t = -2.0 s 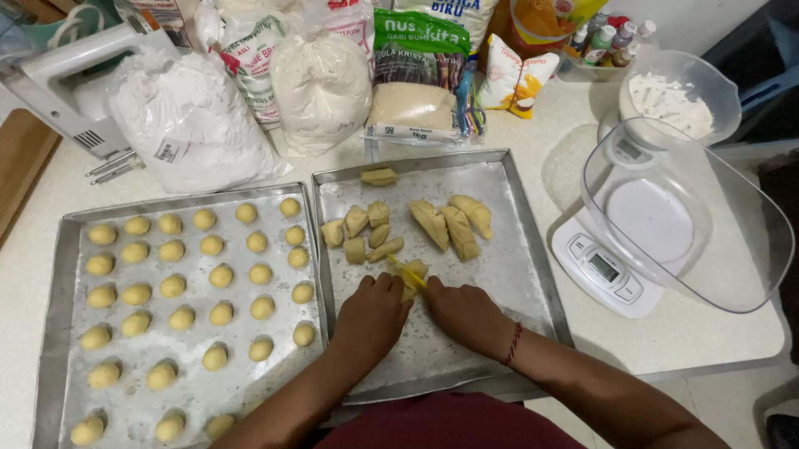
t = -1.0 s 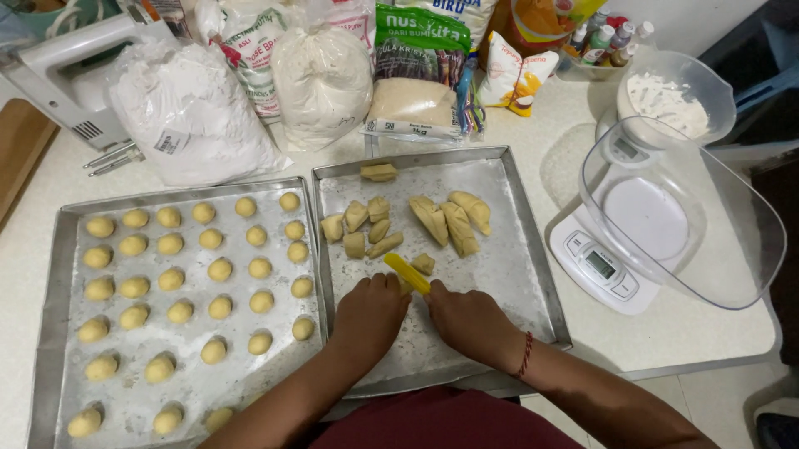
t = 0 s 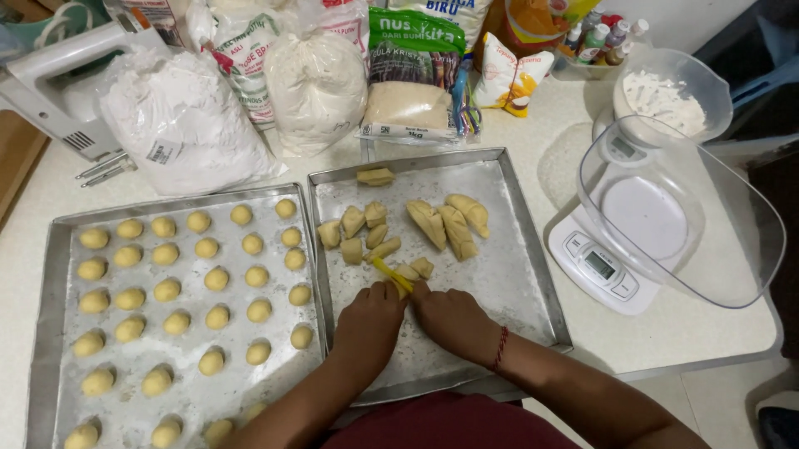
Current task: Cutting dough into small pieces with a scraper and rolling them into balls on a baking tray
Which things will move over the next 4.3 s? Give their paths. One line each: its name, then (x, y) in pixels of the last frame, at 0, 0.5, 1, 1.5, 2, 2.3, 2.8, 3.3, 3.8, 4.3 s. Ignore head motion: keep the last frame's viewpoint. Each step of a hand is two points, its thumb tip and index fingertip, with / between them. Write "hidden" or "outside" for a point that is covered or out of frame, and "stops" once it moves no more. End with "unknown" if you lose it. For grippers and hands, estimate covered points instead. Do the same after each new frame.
yellow plastic spatula: (397, 278) (412, 284) (393, 290) (386, 281) (414, 296) (454, 219) (475, 200) (475, 199) stops
strip of dough: (401, 282) (394, 298) (394, 293) (388, 292) (392, 303) hidden hidden hidden hidden hidden
left hand: (390, 303)/(394, 301) (402, 318)/(378, 305) (395, 309)/(388, 315) (380, 319)/(386, 310) (366, 319)/(379, 311) (414, 310)/(405, 261) (426, 258)/(417, 245) (381, 219)/(370, 180) (378, 194)/(367, 198) (383, 329)/(402, 298)
right hand: (422, 309)/(419, 288) (430, 317)/(441, 311) (426, 323)/(422, 305) (413, 314)/(412, 297) (441, 321)/(447, 318) (469, 243)/(477, 254) (478, 224)/(484, 239) stops

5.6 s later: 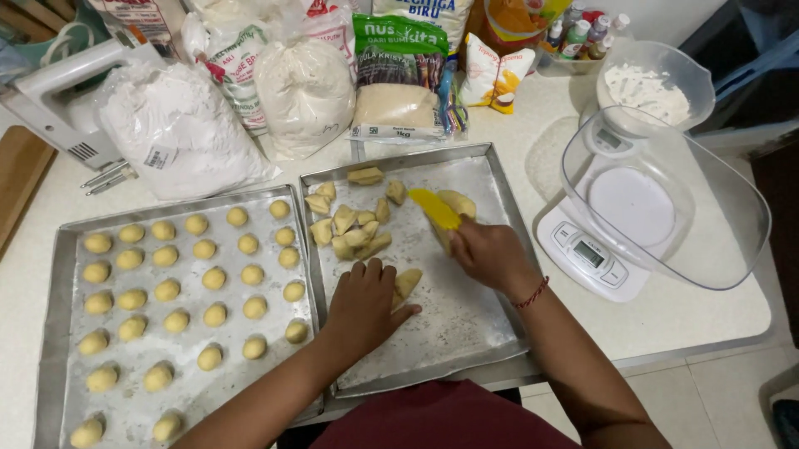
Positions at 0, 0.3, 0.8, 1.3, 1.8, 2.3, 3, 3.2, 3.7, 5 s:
yellow plastic spatula: (438, 211) (414, 267) (406, 276) (400, 270) (415, 267) (397, 289) (395, 278) (407, 282) (388, 293) (450, 172)
tapered strip of dough: (403, 287) (407, 285) (408, 282) (404, 279) (393, 292) (397, 291) (393, 290) (389, 294) (385, 298) hidden
left hand: (416, 309)/(388, 280) (411, 299)/(392, 285) (405, 298)/(396, 287) (393, 295)/(392, 288) (397, 312)/(374, 282) (398, 305)/(383, 306) (395, 308)/(382, 301) (397, 310)/(377, 292) (393, 310)/(380, 302) (383, 250)/(385, 217)
right hand: (447, 233)/(458, 237) (435, 291)/(447, 295) (431, 304)/(439, 309) (427, 297)/(433, 301) (440, 292)/(448, 301) (421, 313)/(429, 315) (418, 307)/(424, 298) (444, 310)/(441, 297) (417, 321)/(423, 316) (455, 197)/(469, 206)

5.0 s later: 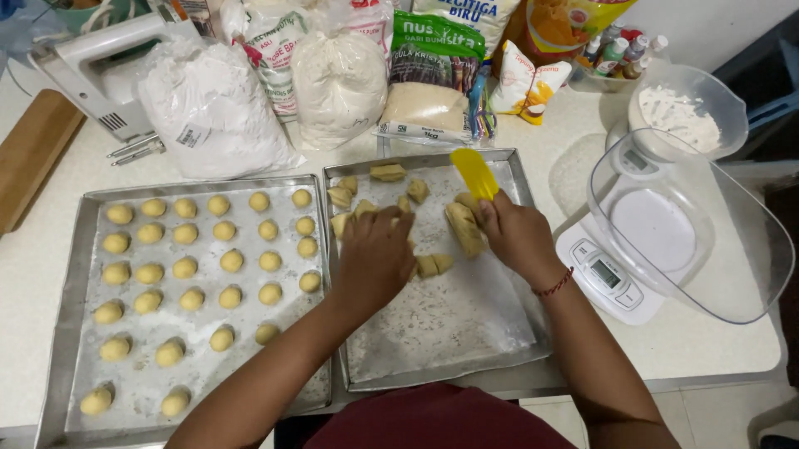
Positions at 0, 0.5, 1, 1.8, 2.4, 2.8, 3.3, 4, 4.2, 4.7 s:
yellow plastic spatula: (478, 178) (489, 180) (519, 171) (420, 271) (436, 217) (417, 268) (405, 278) (422, 278) (416, 281) (403, 287)
thick strip of dough: (463, 229) (463, 229) (470, 238) (406, 328) (408, 285) (408, 290) (409, 281) (404, 290) stops
left hand: (405, 249)/(409, 217) (423, 290)/(433, 258) (455, 234)/(471, 224) (399, 343)/(402, 315) (413, 297)/(399, 264) (418, 307)/(396, 282) (412, 301)/(402, 288) (417, 310)/(391, 283) (412, 315)/(391, 297) (409, 307)/(395, 301)
right hand: (482, 203)/(493, 214) (488, 203)/(491, 223) (515, 191)/(512, 212) (446, 275)/(450, 272) (451, 239)/(458, 237) (438, 293)/(448, 295) (434, 310)/(436, 307) (459, 313)/(451, 295) (435, 313)/(443, 307) (434, 320)/(427, 295)

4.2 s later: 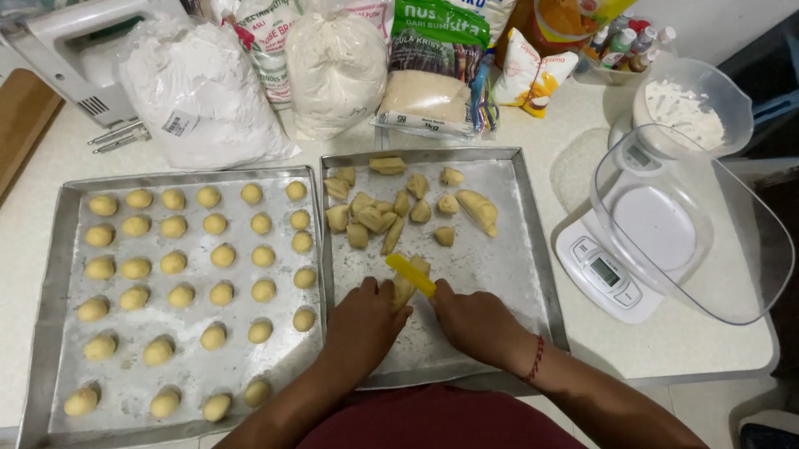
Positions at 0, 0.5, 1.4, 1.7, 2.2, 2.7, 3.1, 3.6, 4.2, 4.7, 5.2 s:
yellow plastic spatula: (415, 277) (400, 282) (404, 289) (393, 294) (385, 281) (420, 225) (500, 163) (489, 185) (471, 215) (437, 258) (450, 259)
thick strip of dough: (404, 284) (403, 287) (396, 302) (396, 296) (390, 299) hidden hidden hidden hidden hidden hidden
curved strip of dough: (479, 211) (479, 211) (479, 211) (479, 211) (479, 211) (479, 211) (479, 211) (482, 202) (433, 280) (429, 282) (437, 279)
bunch of cut dough pieces: (372, 216) (372, 216) (372, 216) (372, 216) (372, 216) (387, 224) (386, 219) (383, 210) (390, 223) stops
left hand: (409, 311)/(388, 292) (407, 303)/(392, 297) (403, 313)/(384, 302) (400, 311)/(387, 303) (397, 315)/(390, 312) (385, 281)/(379, 267) (445, 275)/(459, 251) (433, 215)/(432, 219) (433, 311)/(423, 286) (417, 328)/(426, 317) (440, 300)/(430, 277)
right hand: (433, 310)/(441, 303) (431, 316)/(424, 290) (426, 322)/(430, 296) (430, 328)/(419, 302) (410, 312)/(412, 300) (459, 252)/(455, 248) (496, 186)/(499, 202) (473, 221)/(494, 194) (468, 247)/(471, 229) (455, 280)/(464, 278) (465, 285)/(475, 290)

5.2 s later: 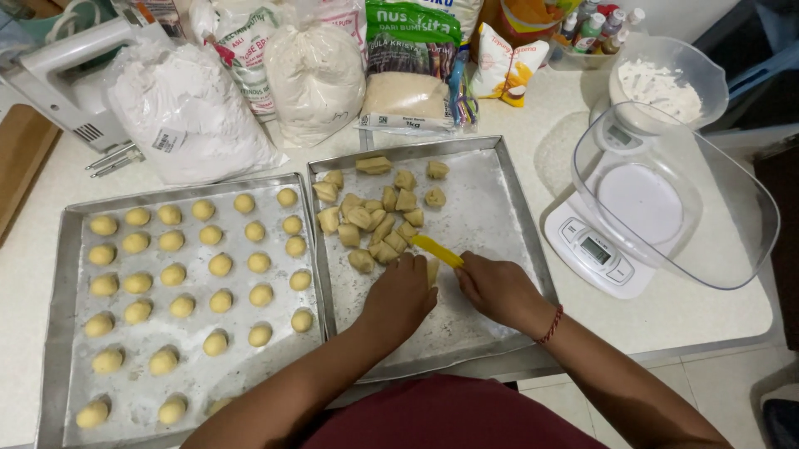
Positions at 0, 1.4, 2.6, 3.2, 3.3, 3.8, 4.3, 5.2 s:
yellow plastic spatula: (441, 252) (419, 276) (410, 291) (418, 291) (419, 288) (409, 306) (401, 307) (479, 184)
curved strip of dough: (429, 272) (417, 278) (413, 286) (412, 296) (412, 294) (408, 300) (405, 298) hidden
left hand: (435, 293)/(423, 272) (403, 310)/(419, 284) (404, 325)/(421, 304) (402, 326)/(411, 310) (400, 326)/(413, 303) (404, 328)/(414, 313) (408, 332)/(416, 316) (442, 310)/(452, 268)
right hand: (457, 275)/(467, 280) (455, 302)/(446, 283) (442, 317)/(432, 295) (457, 314)/(449, 298) (456, 313)/(449, 293) (448, 328)/(436, 311) (440, 326)/(426, 304) (484, 220)/(492, 199)

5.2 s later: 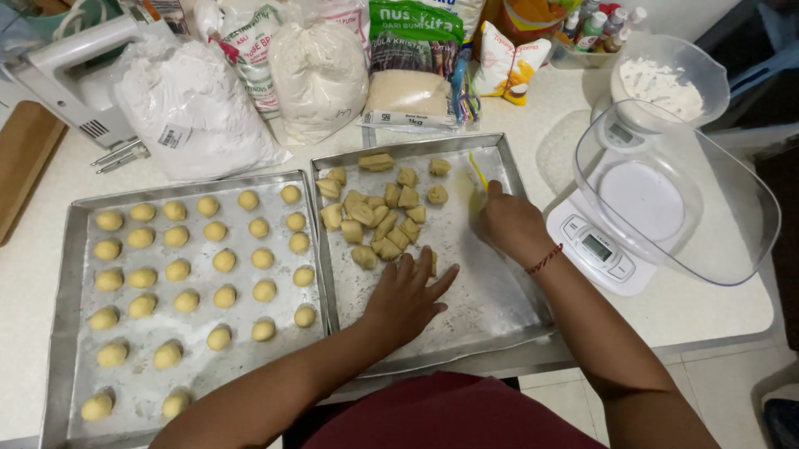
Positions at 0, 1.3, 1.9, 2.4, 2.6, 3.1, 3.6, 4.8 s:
yellow plastic spatula: (481, 181) (487, 192) (487, 192) (487, 192) (487, 192) (483, 195) (459, 189) (406, 131)
small dough piece: hidden (551, 160) (635, 196) stops
bunch of cut dough pieces: (380, 220) (390, 224) (393, 224) (396, 231) (419, 228) (417, 265) stops
left hand: (444, 306)/(454, 264) (382, 179)/(377, 168) (401, 182)/(387, 178) (423, 212)/(398, 189) (453, 241)/(430, 222) (382, 222)/(380, 203) (381, 206)/(343, 189) (390, 209)/(374, 185)
right hand: (486, 218)/(494, 196) (553, 178)/(554, 148) (518, 189)/(510, 170) (429, 229)/(425, 198) (441, 237)/(430, 209) (497, 213)/(501, 200) (475, 216)/(477, 201) (431, 130)/(422, 121)

